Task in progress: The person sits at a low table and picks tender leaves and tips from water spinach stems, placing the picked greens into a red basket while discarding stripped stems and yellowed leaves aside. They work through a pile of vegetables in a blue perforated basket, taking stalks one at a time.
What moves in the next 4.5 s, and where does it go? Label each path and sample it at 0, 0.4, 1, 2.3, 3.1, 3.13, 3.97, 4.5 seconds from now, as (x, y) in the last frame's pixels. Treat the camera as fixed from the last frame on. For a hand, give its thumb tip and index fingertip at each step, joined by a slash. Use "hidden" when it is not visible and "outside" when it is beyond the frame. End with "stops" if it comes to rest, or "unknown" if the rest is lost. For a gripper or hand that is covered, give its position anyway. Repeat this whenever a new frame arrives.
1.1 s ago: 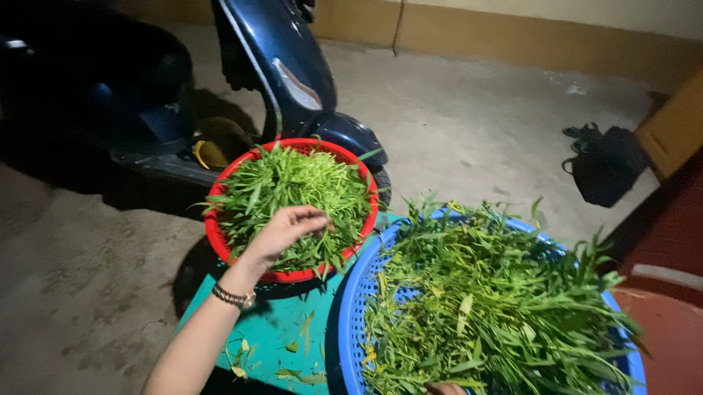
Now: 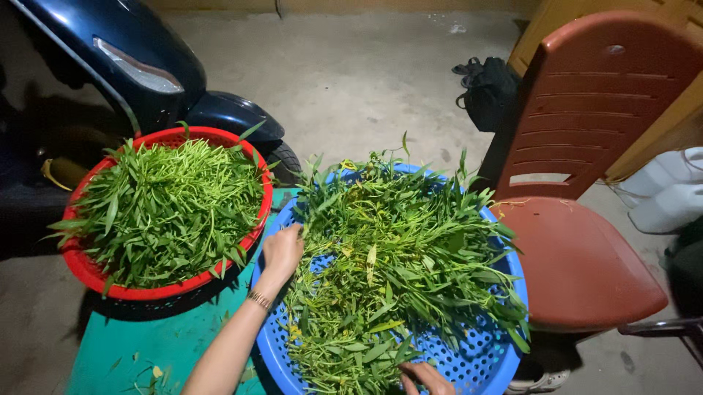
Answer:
leafy water spinach stalk: (306, 230) (327, 292) (376, 330) (386, 375) (386, 375) (387, 375) (382, 371) (404, 353)
left hand: (304, 234)/(304, 224) (312, 314)/(311, 297) (354, 368)/(359, 354) (382, 368)/(378, 359) (372, 362)/(383, 355) (372, 361)/(384, 356) (369, 368)/(369, 368) (331, 304)/(325, 295)
right hand: (402, 372)/(400, 360) (385, 372)/(383, 361) (382, 382)/(371, 353) (394, 358)/(392, 359) (415, 348)/(407, 342) (415, 349)/(407, 342) (413, 351)/(406, 350) (420, 344)/(412, 344)

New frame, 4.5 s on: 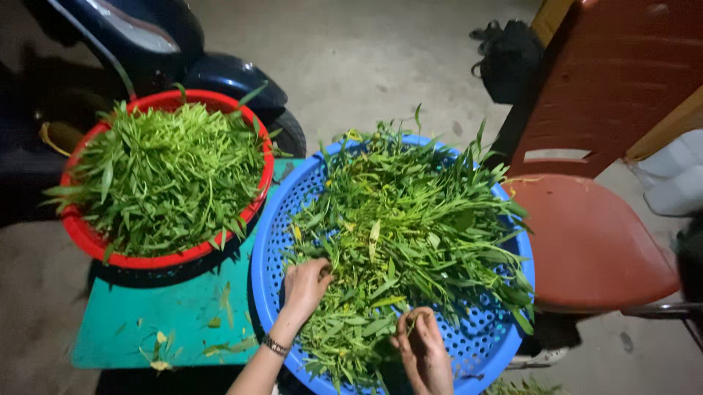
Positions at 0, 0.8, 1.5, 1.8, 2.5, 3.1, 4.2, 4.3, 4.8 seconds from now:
water spinach sprig with narrow leaves: (333, 270) (379, 302) (380, 318) (373, 320) (417, 326) (408, 327) (446, 365) (453, 357) hidden
left hand: (334, 276)/(328, 267) (359, 326)/(359, 316) (354, 328)/(351, 319) (351, 322)/(350, 316) (357, 321)/(358, 308) (406, 333)/(403, 323) (346, 324)/(346, 306) (371, 336)/(368, 327) (371, 342)/(371, 336)
right hand: (423, 318)/(414, 318) (421, 332)/(417, 329) (400, 338)/(396, 313) (385, 338)/(382, 316) (467, 310)/(457, 303) (425, 320)/(416, 317) (480, 341)/(469, 346) (470, 338)/(458, 342) (408, 342)/(405, 333)

